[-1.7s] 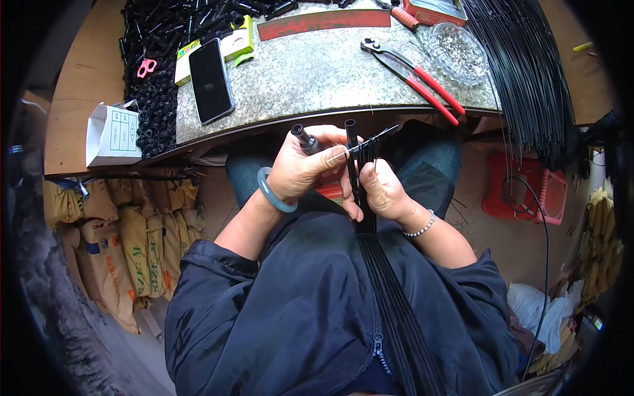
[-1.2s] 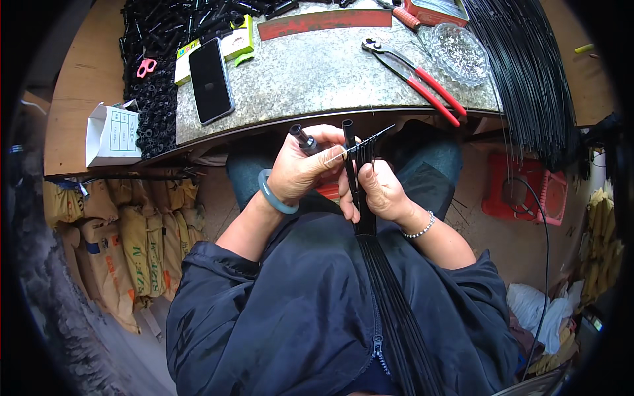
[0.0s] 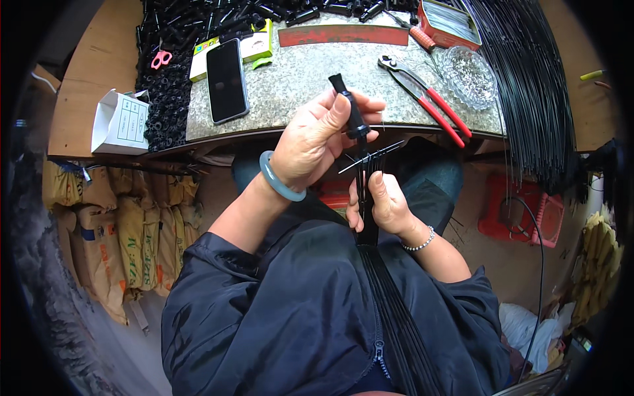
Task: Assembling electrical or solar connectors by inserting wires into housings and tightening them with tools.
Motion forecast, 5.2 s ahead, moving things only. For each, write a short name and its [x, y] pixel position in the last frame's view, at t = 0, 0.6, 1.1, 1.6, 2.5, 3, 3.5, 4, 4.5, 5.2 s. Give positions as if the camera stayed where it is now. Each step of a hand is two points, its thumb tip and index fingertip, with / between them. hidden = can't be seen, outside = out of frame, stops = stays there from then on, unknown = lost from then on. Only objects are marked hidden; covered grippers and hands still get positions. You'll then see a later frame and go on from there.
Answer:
black plastic tubular housing: [350, 109] [361, 120] stops
left hand: [337, 93]/[363, 95] [359, 123]/[373, 116] [365, 143]/[371, 135] [370, 141]/[372, 132] [363, 142]/[366, 135] [366, 141]/[367, 133] [367, 140]/[367, 132] [365, 139]/[365, 134] [368, 137]/[368, 132] [367, 142]/[368, 136]

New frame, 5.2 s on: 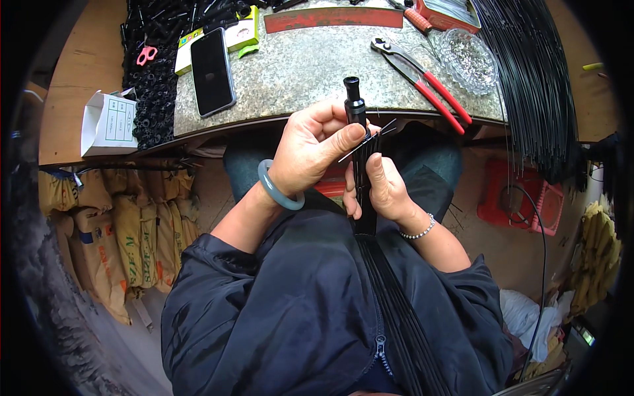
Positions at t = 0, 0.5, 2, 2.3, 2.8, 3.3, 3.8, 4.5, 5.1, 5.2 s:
black plastic tubular housing: [355, 107] [353, 110] [373, 115] [370, 112] [397, 184] [346, 61] [362, 74] [342, 77] [335, 79] [335, 80]
bundle of wired black rods: [372, 257] [372, 257] [371, 260] [373, 256] [374, 246] [360, 123] [334, 117] [314, 117] [308, 115] [308, 116]
left hand: [360, 130]/[361, 124] [356, 131]/[362, 125] [367, 171]/[377, 121] [364, 165]/[375, 127] [370, 209]/[386, 179] [316, 90]/[357, 76] [365, 122]/[345, 88] [341, 120]/[332, 91] [336, 119]/[330, 90] [336, 120]/[331, 91]
right hand: [379, 156]/[349, 187] [375, 153]/[348, 189] [387, 154]/[359, 189] [384, 152]/[358, 190] [378, 212]/[350, 210] [344, 138]/[340, 153] [353, 129]/[337, 126] [350, 135]/[344, 126] [347, 127]/[339, 123] [347, 126]/[337, 123]

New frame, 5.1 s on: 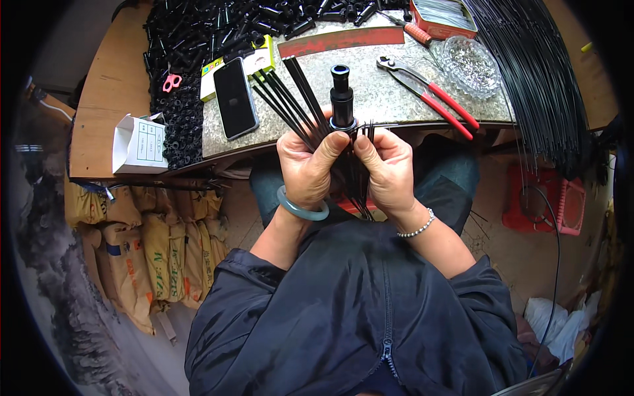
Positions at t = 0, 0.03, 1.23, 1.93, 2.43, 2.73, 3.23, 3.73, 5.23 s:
black plastic tubular housing: [342, 99] [342, 101] [339, 97] [325, 105] [318, 107] [318, 112] [323, 116] [283, 117] [263, 103]
bundle of wired black rods: [322, 134] [322, 134] [318, 133] [316, 133] [314, 133] [312, 134] [313, 134] [284, 128] [261, 124]
left hand: [346, 135]/[339, 110] [345, 136]/[340, 110] [340, 132]/[328, 108] [344, 138]/[335, 111] [326, 147]/[332, 110] [325, 151]/[331, 115] [316, 148]/[341, 119] [354, 141]/[359, 124] [315, 113]/[323, 98]
right hand: [357, 142]/[351, 139] [357, 141]/[349, 139] [356, 148]/[355, 138] [349, 158]/[354, 143] [348, 150]/[350, 140] [346, 151]/[342, 140] [344, 149]/[343, 150] [329, 187]/[338, 171] [439, 109]/[449, 105]

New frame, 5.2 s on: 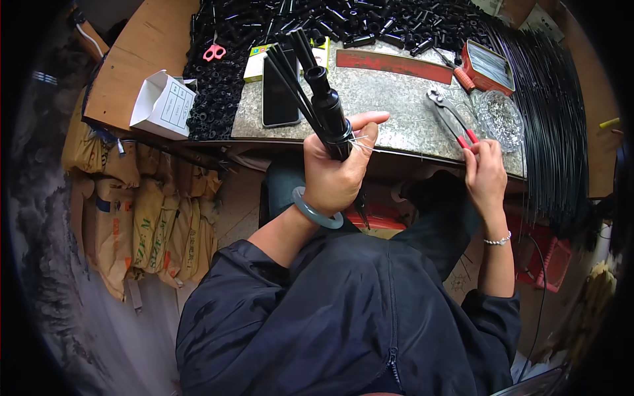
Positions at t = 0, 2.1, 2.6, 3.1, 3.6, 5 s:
black plastic tubular housing: [328, 105] [351, 117] [336, 113] [387, 138] [387, 139] [359, 133]
bundle of wired black rods: [320, 124] [337, 132] [324, 129] [372, 144] [370, 145] [341, 144]
red-handled pincer pliers: [458, 127] [417, 196] [429, 187] [440, 141] [463, 148] [423, 224]
left hand: [374, 130]/[384, 118] [385, 145]/[397, 127] [383, 142]/[391, 126] [413, 170]/[422, 153] [414, 160]/[419, 149] [391, 148]/[400, 133]
right hand: [465, 151]/[474, 150] [431, 228]/[424, 206] [443, 217]/[456, 204] [392, 185]/[403, 158] [400, 191]/[428, 152] [434, 270]/[445, 250]

